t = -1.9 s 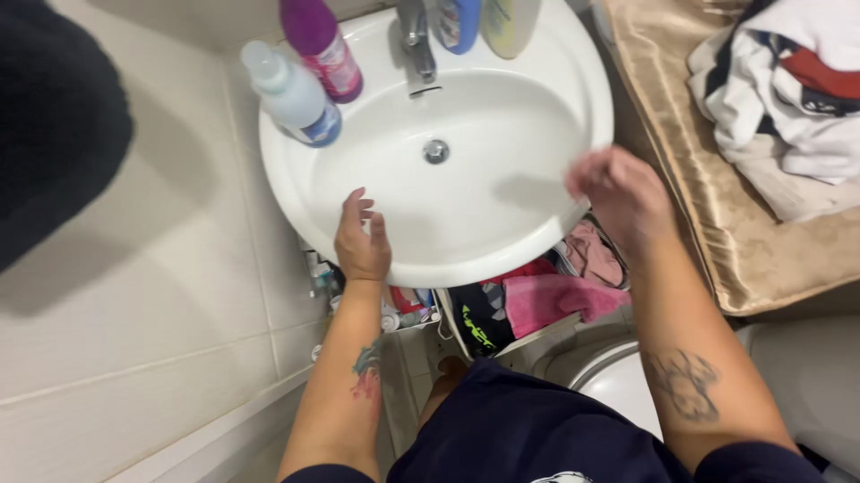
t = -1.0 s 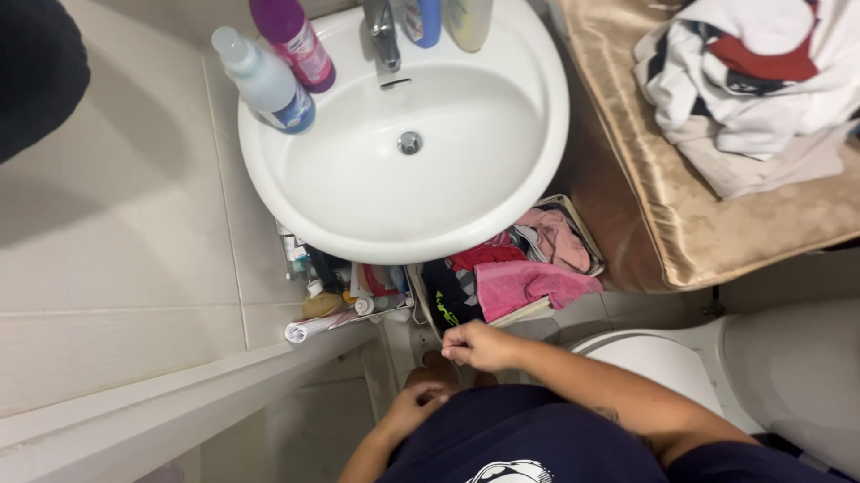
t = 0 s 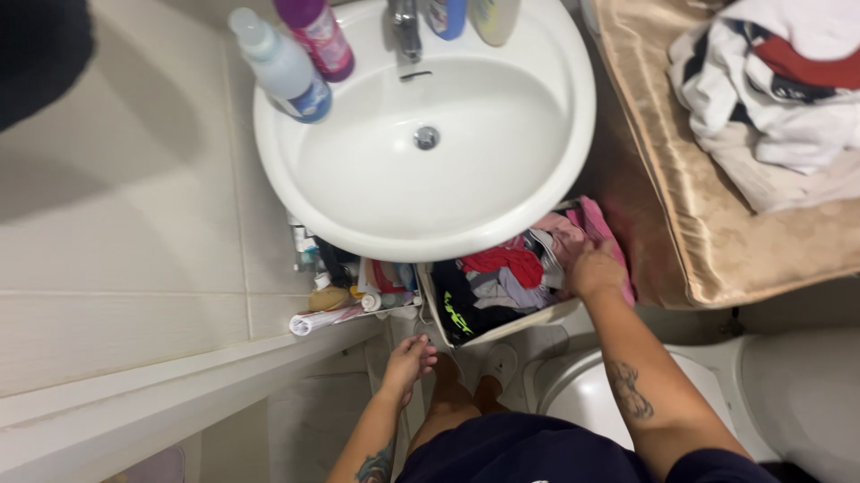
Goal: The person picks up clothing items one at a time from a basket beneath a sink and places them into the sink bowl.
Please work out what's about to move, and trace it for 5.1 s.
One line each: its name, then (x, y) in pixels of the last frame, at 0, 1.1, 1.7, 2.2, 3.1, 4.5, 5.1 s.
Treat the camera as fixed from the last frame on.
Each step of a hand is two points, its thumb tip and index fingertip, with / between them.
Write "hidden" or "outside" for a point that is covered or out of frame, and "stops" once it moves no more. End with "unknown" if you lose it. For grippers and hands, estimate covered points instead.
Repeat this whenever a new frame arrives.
pink towel: (602, 239) (590, 301) stops
red underwear: (505, 263) (573, 147) (439, 180) (424, 160) (453, 153) (438, 86) (323, 148)
dark pink underwear with white trim: hidden (444, 258) (331, 244) (242, 234) stops
left hand: (423, 339)/(426, 337) (430, 273)/(401, 226) (419, 187)/(419, 171) (316, 160)/(313, 158) (429, 159)/(427, 132) (327, 96)/(346, 101) (279, 104)/(248, 86)
right hand: (567, 289)/(592, 247) (649, 112)/(636, 88) (440, 159)/(422, 145) (509, 148)/(507, 147) (462, 110)/(425, 93) (547, 4)/(537, 24) (390, 111)/(369, 106)

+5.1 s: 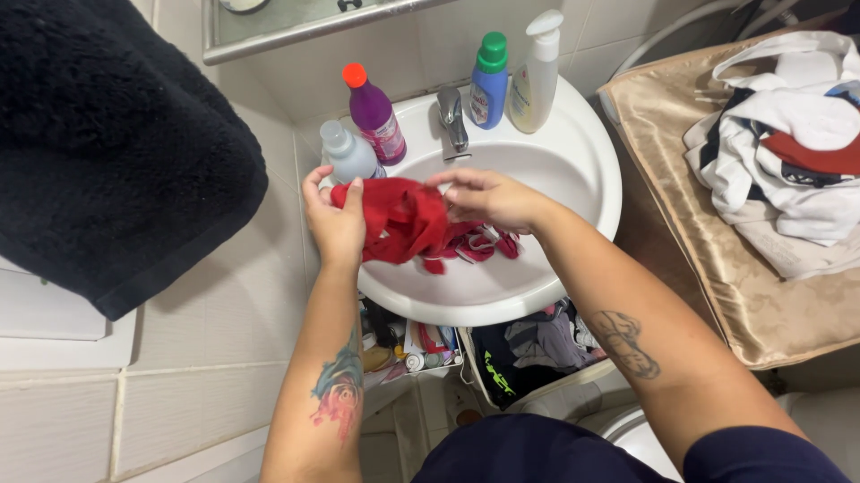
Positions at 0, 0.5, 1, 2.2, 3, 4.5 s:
red underwear: (396, 221) (417, 235) stops
dark pink underwear with white trim: (477, 244) (473, 238) (483, 227) (444, 253) (447, 265) (499, 230)
left hand: (359, 186)/(332, 172) (429, 258)/(420, 242) (461, 198)/(457, 183) (430, 186)/(419, 198) (465, 203)/(428, 197) (439, 266)/(428, 273)
right hand: (453, 193)/(433, 187) (497, 236)/(496, 237) (514, 179)/(492, 174) (438, 291)/(425, 276) (428, 280)/(413, 271) (455, 111)/(451, 99)

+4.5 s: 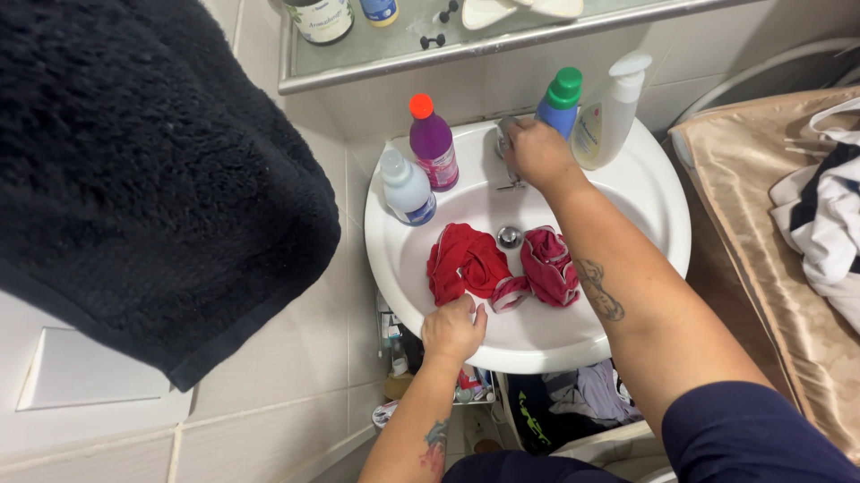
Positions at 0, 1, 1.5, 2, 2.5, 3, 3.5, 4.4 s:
light pink underwear: hidden hidden hidden hidden (628, 349) (722, 304) (543, 221) (532, 252)
left hand: (482, 309)/(469, 315) (480, 308)/(470, 314) (476, 313)/(465, 317) (474, 309)/(462, 316) (475, 310)/(462, 317) (479, 312)/(465, 317) (494, 298)/(476, 290) (463, 254)/(472, 252)
right hand: (514, 148)/(511, 136) (540, 238)/(537, 240) (635, 291)/(639, 280) (542, 361)/(540, 344) (633, 351)/(632, 346) (765, 269)/(736, 264) (556, 171)/(538, 178) (556, 222)/(538, 222)

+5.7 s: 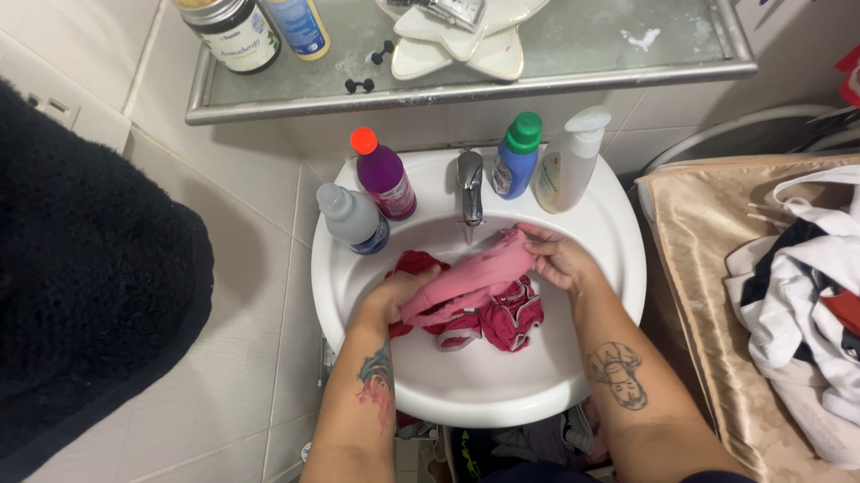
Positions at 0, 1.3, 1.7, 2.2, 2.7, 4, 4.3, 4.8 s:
light pink underwear: (470, 279) (478, 258) (483, 255) (494, 290) (480, 310) (426, 319) stops
left hand: (433, 266)/(434, 277) (400, 262)/(401, 251) (433, 269)/(426, 237) (395, 277)/(400, 258) (372, 316)/(376, 309) (421, 338)/(406, 344) (416, 336)/(400, 348) (416, 337)/(399, 348)
right hand: (526, 245)/(515, 225) (556, 244)/(556, 229) (542, 249)/(547, 216) (595, 276)/(580, 265) (585, 299)/(588, 288) (468, 259)/(467, 251) (469, 274)/(465, 269) (458, 247)/(456, 245)

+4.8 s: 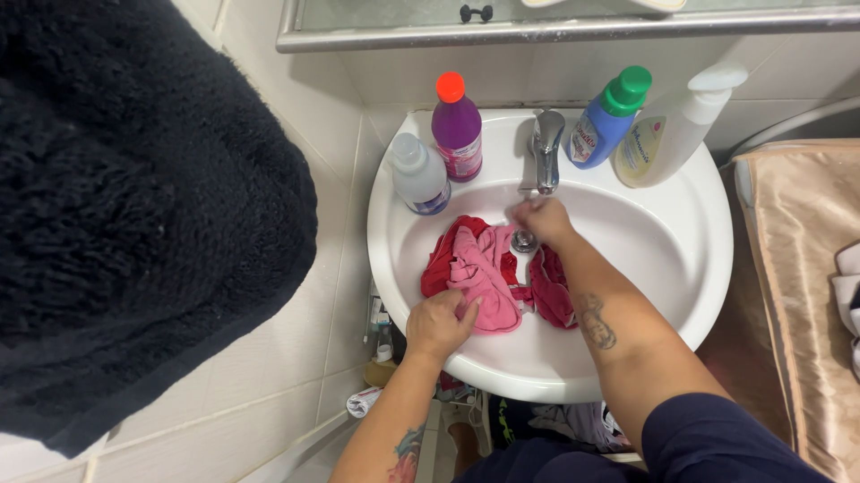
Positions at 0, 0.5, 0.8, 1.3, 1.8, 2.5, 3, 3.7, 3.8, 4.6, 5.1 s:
salmon pink underwear: hidden hidden hidden hidden hidden hidden (705, 451) (588, 358) (580, 352) (614, 328) (618, 374)
left hand: (478, 301)/(459, 310) (480, 303)/(460, 313) (487, 310)/(469, 316) (493, 320)/(478, 318) (492, 326)/(475, 320) (488, 314)/(471, 316) (483, 313)/(466, 312) (504, 270)/(503, 255) (494, 259)/(501, 249) (570, 306)/(568, 222) (520, 282)/(531, 271)
right hand: (518, 214)/(514, 212) (536, 201)/(522, 207) (552, 243)/(550, 225) (583, 238)/(580, 182) (566, 255)/(563, 211) (533, 391)/(547, 360) (725, 408)/(712, 395) (662, 318)/(662, 302) (663, 313)/(663, 301) (646, 291)/(616, 279) (660, 297)/(605, 315)

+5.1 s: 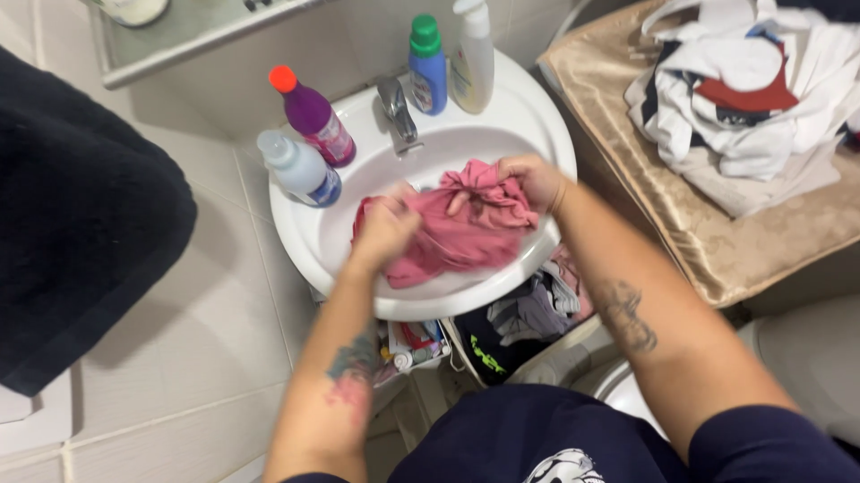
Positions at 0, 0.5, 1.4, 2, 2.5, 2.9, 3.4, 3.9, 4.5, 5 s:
salmon pink underwear: (460, 225) (404, 213) stops
lavender underwear: hidden hidden (547, 306) (517, 244) (488, 263) (456, 194) (481, 183) (488, 187) stops
dark gray underwear: (512, 318) (512, 318) (512, 318) (512, 318) (512, 318) (512, 318) (512, 318) (516, 311) (538, 289) (456, 233)
left hand: (413, 221)/(417, 209) (352, 203)/(325, 178) (449, 249)/(448, 240) (479, 215)/(497, 203) (482, 278)/(502, 259) (382, 211)/(391, 202) (429, 252)/(428, 249) (429, 269)/(422, 272) (528, 272)/(526, 251) (434, 221)/(432, 220)
right hand: (487, 169)/(462, 203) (529, 184)/(517, 171) (549, 294)/(539, 290) (537, 284)/(534, 257) (494, 236)/(483, 223) (517, 113)/(492, 126) (506, 217)/(489, 200) (546, 317)/(534, 298) (568, 238)/(549, 226) (476, 296)/(459, 281)

